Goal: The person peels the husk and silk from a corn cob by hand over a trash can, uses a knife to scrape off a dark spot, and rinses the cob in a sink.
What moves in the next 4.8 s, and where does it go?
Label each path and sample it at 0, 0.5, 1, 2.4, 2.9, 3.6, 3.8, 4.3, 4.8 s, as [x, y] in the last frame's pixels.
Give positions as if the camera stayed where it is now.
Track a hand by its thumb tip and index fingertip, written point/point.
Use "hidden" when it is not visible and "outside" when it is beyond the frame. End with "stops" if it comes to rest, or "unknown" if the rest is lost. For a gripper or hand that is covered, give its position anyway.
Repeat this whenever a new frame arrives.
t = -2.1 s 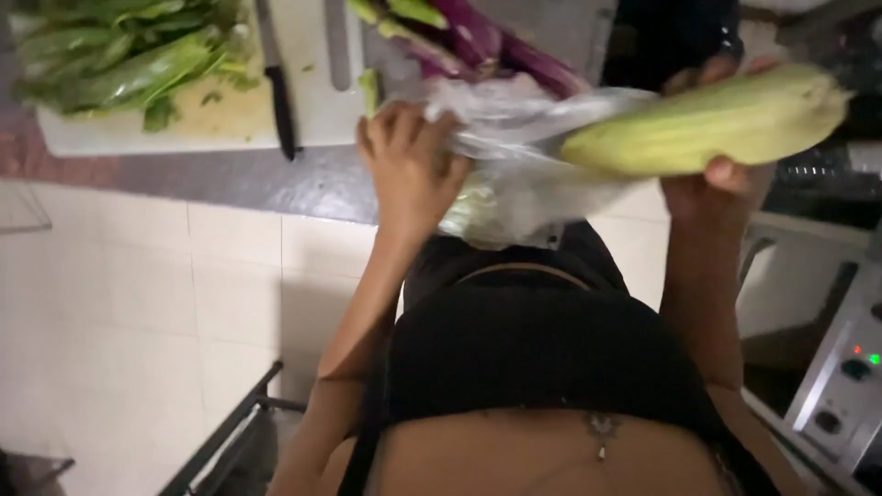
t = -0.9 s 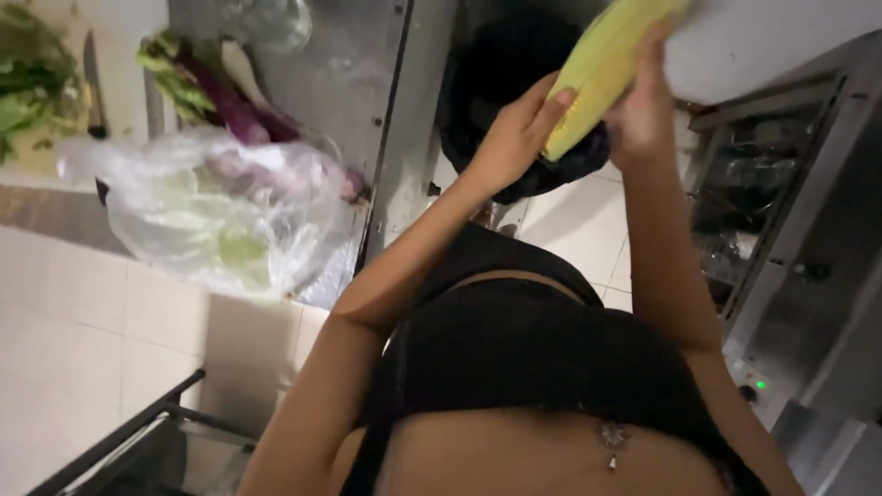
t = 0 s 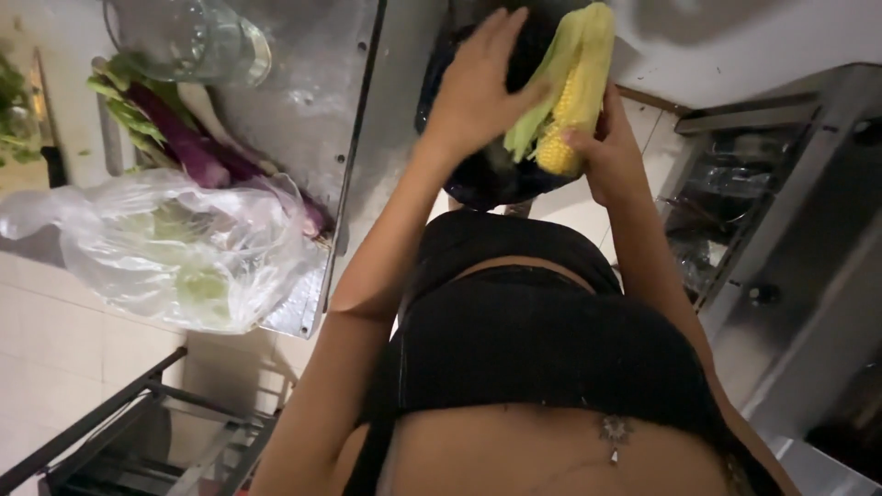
ear of corn: [576, 91] [574, 95] [549, 97] [543, 84] [560, 96] [562, 99] [560, 111] [586, 124] [592, 126]
pale green corn husk: [558, 69] [578, 50] [552, 27] [517, 57] [526, 80] [529, 80] [529, 91] [539, 87] [534, 105]
left hand: [545, 84]/[523, 11] [567, 87]/[551, 25] [541, 35]/[554, 39] [503, 37]/[506, 15] [532, 34]/[523, 26] [553, 128]/[559, 114] [538, 131]/[542, 107] [518, 83]/[512, 89] [524, 80]/[510, 87]
right hand: [562, 135]/[584, 68] [593, 133]/[590, 71] [581, 113]/[574, 73] [531, 129]/[548, 71] [562, 142]/[550, 105] [571, 145]/[531, 101] [575, 156]/[535, 121] [578, 176]/[584, 134] [618, 178]/[622, 122]

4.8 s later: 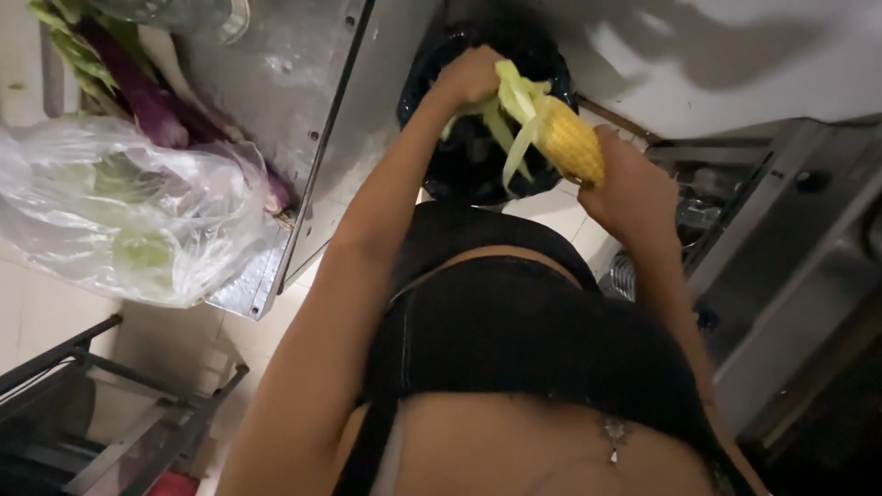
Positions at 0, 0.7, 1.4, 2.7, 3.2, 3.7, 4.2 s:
ear of corn: [565, 135] [570, 127] [583, 122] [560, 131] [568, 139] [575, 142] [590, 130]
pale green corn husk: [513, 107] [518, 84] [515, 44] [493, 61] [513, 89] [488, 108] [473, 153]
left hand: [506, 81]/[492, 85] [536, 110]/[530, 126] [528, 101]/[530, 93] [539, 83]/[561, 77] [489, 62]/outside [547, 126]/[540, 121] [560, 123]/[552, 118]
right hand: [583, 190]/[594, 136] [585, 173]/[595, 128] [626, 110]/[578, 146] [562, 171]/[577, 136] [572, 174]/[586, 139] [586, 180]/[606, 130] [611, 163]/[628, 128]

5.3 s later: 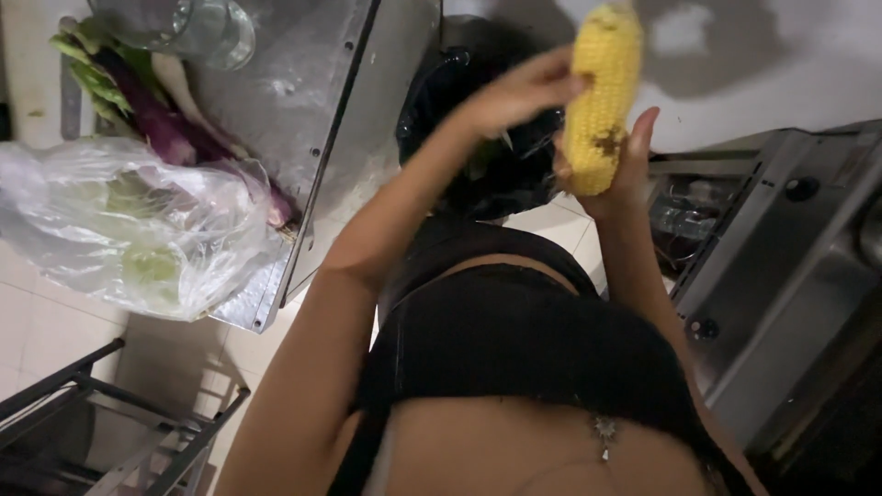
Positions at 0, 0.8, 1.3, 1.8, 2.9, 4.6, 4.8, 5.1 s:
ear of corn: [599, 101] [546, 104] [574, 96] [575, 111] [617, 133] [527, 119] [514, 117] [504, 123]
left hand: [588, 88]/[607, 64] [541, 31]/[588, 78] [555, 155]/[562, 135] [521, 137]/[509, 137] [535, 103]/[529, 122] [510, 178]/[517, 165] [510, 164]/[515, 149] [504, 164]/[509, 150]
right hand: [657, 114]/[571, 118] [588, 70]/[557, 87] [591, 65]/[581, 39] [592, 79]/[601, 69] [652, 115]/[658, 86] [592, 54]/[596, 63] [631, 54]/[573, 54] [559, 73]/[515, 89]

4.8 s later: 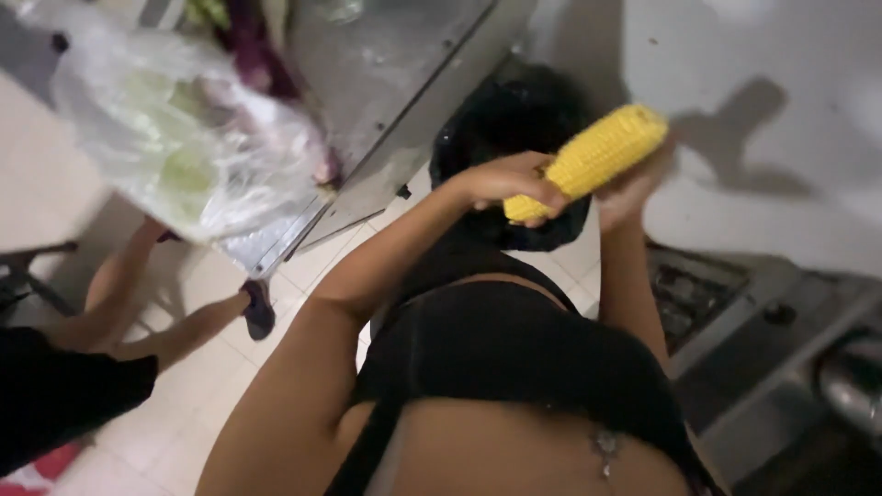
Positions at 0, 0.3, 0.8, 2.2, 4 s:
ear of corn: [586, 163] [576, 164] [566, 150] [641, 157] [688, 266]
left hand: [570, 202]/[574, 191] [564, 200]/[568, 190] [564, 184]/[564, 176] [638, 146]/[651, 120] [532, 228]/[528, 209]
right hand: [698, 146]/[647, 128] [634, 139]/[587, 139] [588, 164]/[566, 173] [658, 151]/[659, 107] [782, 272]/[757, 241]

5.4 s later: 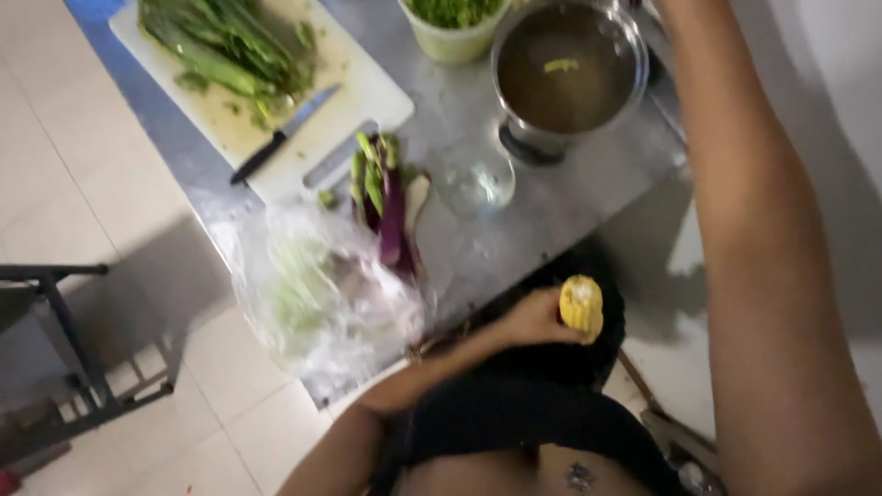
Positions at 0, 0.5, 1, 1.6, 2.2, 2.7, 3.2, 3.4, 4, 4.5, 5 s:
ear of corn: [582, 310] [562, 302] [578, 310] [652, 372] [666, 398] [640, 395] [619, 380] [613, 371] [623, 394] [622, 386] [625, 394]
knife with a dark brown handle: hidden hidden [752, 166] outside [751, 449] [688, 384] [645, 364] [629, 375] [646, 374] [636, 375] [651, 383]
left hand: [587, 341]/[587, 304] [574, 337]/[581, 300] [581, 313]/[584, 285] [640, 356]/[669, 378] [665, 398]/[672, 390] [632, 428]/[641, 379] [621, 410]/[624, 367] [614, 399]/[611, 354] [615, 429]/[628, 384] [612, 420]/[625, 368] [615, 426]/[629, 381]

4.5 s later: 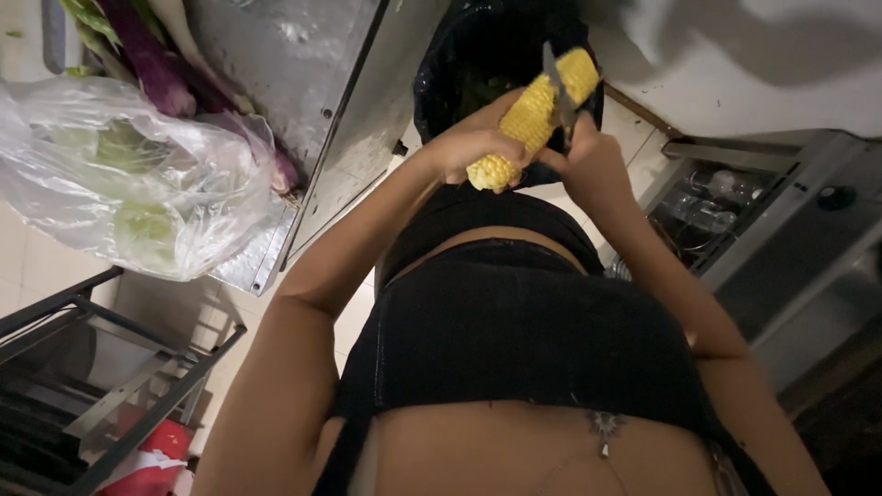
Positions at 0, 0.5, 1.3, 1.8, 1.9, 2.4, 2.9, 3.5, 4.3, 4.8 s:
ear of corn: [533, 118] [538, 126] [533, 127] [525, 122] [524, 115] [509, 104] [510, 99] [475, 128] [473, 90] [484, 125]
knife with a dark brown handle: [562, 99] [572, 97] [545, 123] [589, 126] [602, 130] [592, 93] [600, 118] outside hidden hidden
left hand: [525, 162]/[539, 96] [528, 167]/[546, 109] [536, 164]/[537, 105] [529, 153]/[523, 102] [516, 158]/[526, 98] [511, 138]/[505, 71] [508, 134]/[495, 76] [485, 140]/[468, 100] [437, 81]/[461, 72] [453, 104]/[472, 96]
right hand: [525, 154]/[564, 142] [523, 171]/[567, 130] [534, 150]/[553, 180] [601, 112]/[587, 159] [626, 114]/[599, 159] [574, 145]/[597, 98] [601, 143]/[605, 109] outside outside unknown

